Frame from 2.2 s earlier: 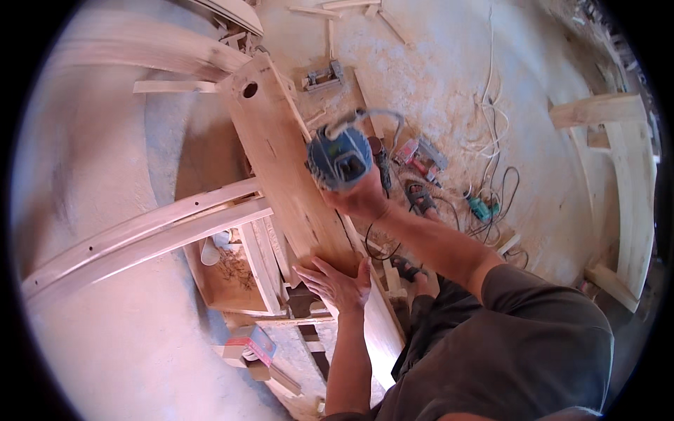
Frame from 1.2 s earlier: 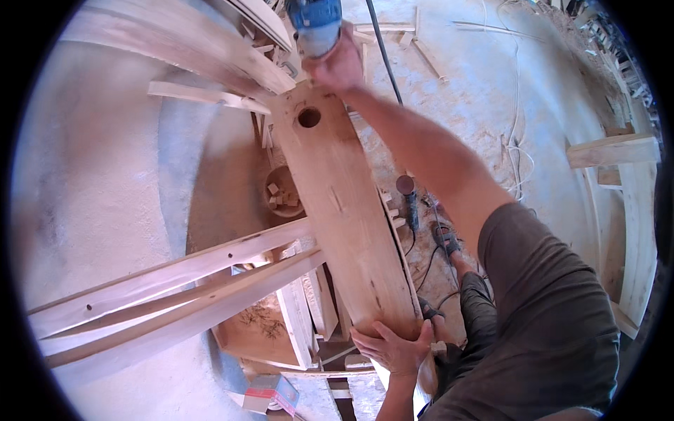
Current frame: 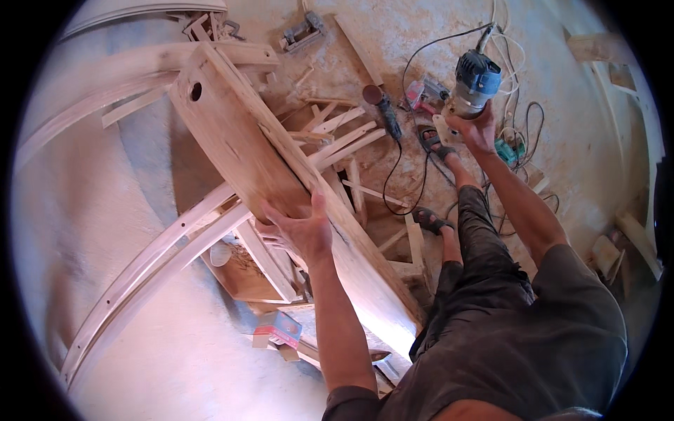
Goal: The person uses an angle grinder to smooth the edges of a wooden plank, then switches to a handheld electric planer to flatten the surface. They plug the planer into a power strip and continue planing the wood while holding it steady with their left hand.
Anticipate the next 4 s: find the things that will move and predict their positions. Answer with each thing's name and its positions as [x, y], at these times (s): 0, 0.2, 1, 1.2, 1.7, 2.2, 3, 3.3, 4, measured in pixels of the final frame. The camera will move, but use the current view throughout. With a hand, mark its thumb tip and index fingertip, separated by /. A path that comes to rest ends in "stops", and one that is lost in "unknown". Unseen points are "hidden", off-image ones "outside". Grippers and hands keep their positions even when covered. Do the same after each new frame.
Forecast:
blue corded trim router: [473, 86] [472, 89] [490, 96] [488, 106] [499, 120] [438, 73] [205, 139] [213, 152] [253, 208]
long wooden plank with round holes: [305, 216] [299, 212] [281, 221] [288, 221] [337, 245] [358, 258] [376, 264] stops
left hand: [316, 195]/[260, 202] [314, 195]/[256, 202] [213, 77]/[186, 61] [214, 76]/[187, 63] [273, 100]/[244, 81] [366, 269]/[336, 278] [386, 305]/[366, 308] stops
right hand: [450, 116]/[467, 92] [451, 120]/[467, 95] [469, 124]/[482, 102] [468, 132]/[481, 112] [480, 151]/[492, 126] [414, 132]/[424, 98] [231, 169]/[211, 153] [242, 183]/[220, 168] [269, 236]/[241, 208]

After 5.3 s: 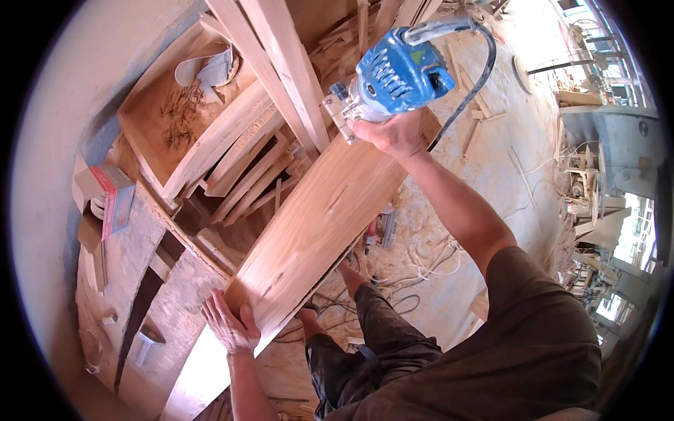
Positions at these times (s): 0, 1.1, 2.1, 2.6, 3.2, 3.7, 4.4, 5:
blue corded trim router: [396, 80] [222, 276] [241, 246] [208, 308] [164, 372] [224, 241] [184, 307] [160, 366]
long wooden plank with round holes: [276, 274] [241, 312] [243, 308] [231, 328] [225, 345] [238, 303] [202, 352] [185, 376]
left hand: [245, 305]/[215, 287] [199, 349]/[176, 352] [200, 376]/[199, 367] [192, 389]/[194, 380] [184, 389]/[190, 385] [185, 391]/[185, 386] [183, 391]/[186, 389] [178, 399]/[184, 395]
right hand: [352, 121]/[361, 92] [222, 292]/[211, 270] [232, 275]/[221, 253] [210, 327]/[200, 324] [173, 380]/[157, 368] [219, 271]/[207, 250] [193, 319]/[184, 316] [166, 372]/[167, 372]

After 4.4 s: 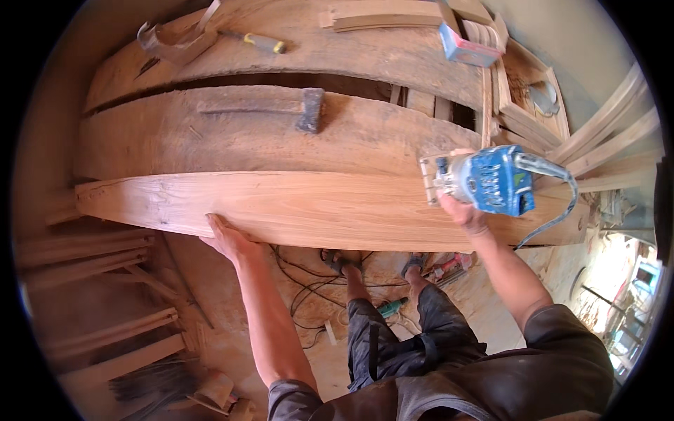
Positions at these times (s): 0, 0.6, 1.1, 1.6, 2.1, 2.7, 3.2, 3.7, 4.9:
blue corded trim router: [487, 180] [280, 160] [205, 146] [176, 140] [483, 254] [398, 350] [344, 328] [271, 114] [158, 120]
long wooden plank with round holes: [300, 209] [222, 202] [172, 194] [172, 195] [231, 197] [297, 206] [219, 174] [223, 174] [160, 157]
left hand: [206, 213]/[202, 214] [171, 210]/[173, 214] [152, 207]/[158, 213] [146, 207]/[149, 207] [148, 203]/[160, 201] [127, 191]/[141, 184] [112, 171]/[125, 164] [117, 155]/[130, 166] [108, 157]/[116, 166]
right hand: [440, 189]/[446, 177] [253, 173]/[255, 175] [194, 171]/[192, 172] [170, 170]/[164, 148] [425, 242]/[472, 244] [367, 318]/[390, 330] [295, 286]/[339, 293] [231, 134]/[255, 113] [152, 124]/[148, 124]

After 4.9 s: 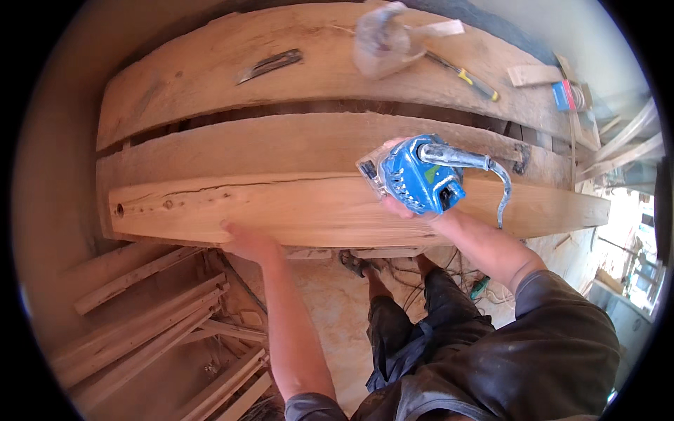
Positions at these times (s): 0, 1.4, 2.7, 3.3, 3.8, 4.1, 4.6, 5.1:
blue corded trim router: [417, 176] [151, 207] [323, 220] [430, 377] [414, 386] [405, 391] [382, 393] [371, 389]
long wooden plank with round holes: [363, 210] [208, 240] [256, 225] [360, 190] [462, 178] [479, 183] [491, 185] [493, 175]
left hand: [224, 221]/[230, 227] [169, 250]/[172, 255] [220, 250]/[233, 257] [169, 234]/[157, 204] [298, 204]/[318, 144] [314, 203]/[340, 151] [311, 208]/[339, 151] [313, 192]/[339, 141]
right hand: [387, 177]/[381, 177] [145, 200]/[146, 197] [271, 244]/[314, 226] [406, 363]/[421, 366] [394, 373]/[407, 377] [387, 372]/[399, 380] [369, 373]/[379, 383] [361, 369]/[368, 376]

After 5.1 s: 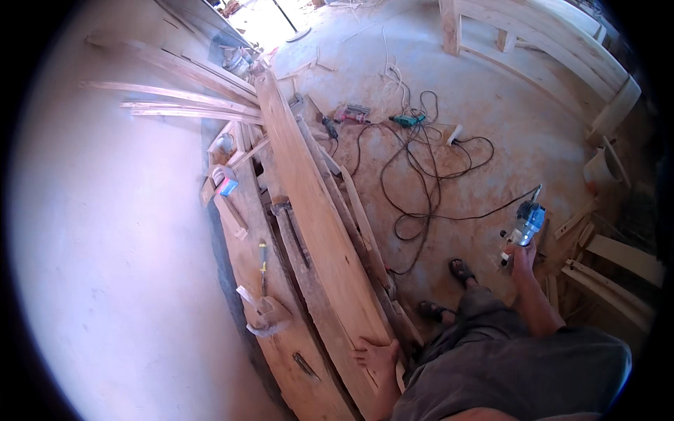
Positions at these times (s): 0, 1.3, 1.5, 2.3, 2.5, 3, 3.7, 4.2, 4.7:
blue corded trim router: [526, 225] [481, 127] [468, 123] [429, 106] [434, 112] [421, 98] [404, 82] [440, 108] [513, 196]
long wooden plank with round holes: [321, 232] [291, 182] [293, 160] [277, 161] [272, 145] [267, 135] [270, 173] [285, 229] [303, 251]
left hand: [394, 344]/[357, 342] [303, 141]/[285, 128] [296, 110]/[285, 96] [290, 131]/[288, 133] [288, 124]/[283, 126] [279, 114]/[273, 115] [292, 206]/[263, 198] [333, 352]/[303, 356] [352, 355]/[332, 358]
right hand: [508, 250]/[515, 235] [469, 136]/[472, 131] [458, 131]/[460, 130] [420, 114]/[423, 115] [425, 118]/[428, 121] [412, 109]/[417, 108] [400, 95]/[402, 93] [439, 124]/[438, 122] [505, 216]/[504, 209]

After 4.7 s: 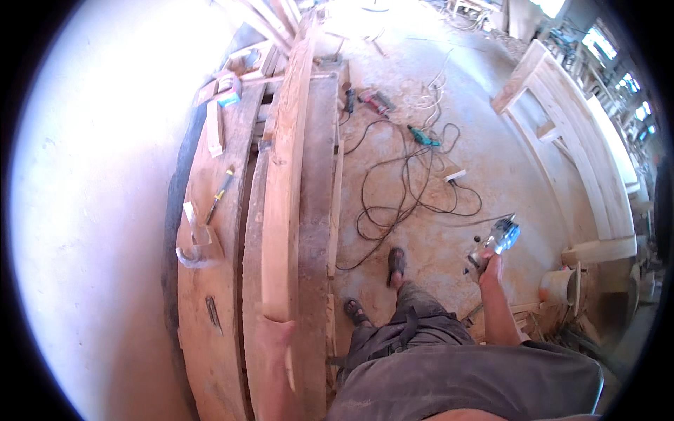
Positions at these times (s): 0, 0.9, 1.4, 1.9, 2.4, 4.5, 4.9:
blue corded trim router: [499, 239] [468, 305] [553, 305] [592, 195] [602, 338] [533, 394] outside
long wooden plank with round holes: [282, 195] [308, 296] [486, 220] [508, 114] [492, 146] [509, 226] [477, 229]
left hand: [288, 324]/[265, 319] outside outside [550, 254]/[545, 223] [541, 351]/[536, 322] [505, 399]/[501, 375] [498, 414]/[487, 395]
right hand: [484, 253]/[485, 247] [453, 338]/[458, 314] [530, 357]/[560, 300] [587, 214]/[590, 163] [586, 344]/[603, 294] [515, 403]/[537, 367] outside/[538, 400]

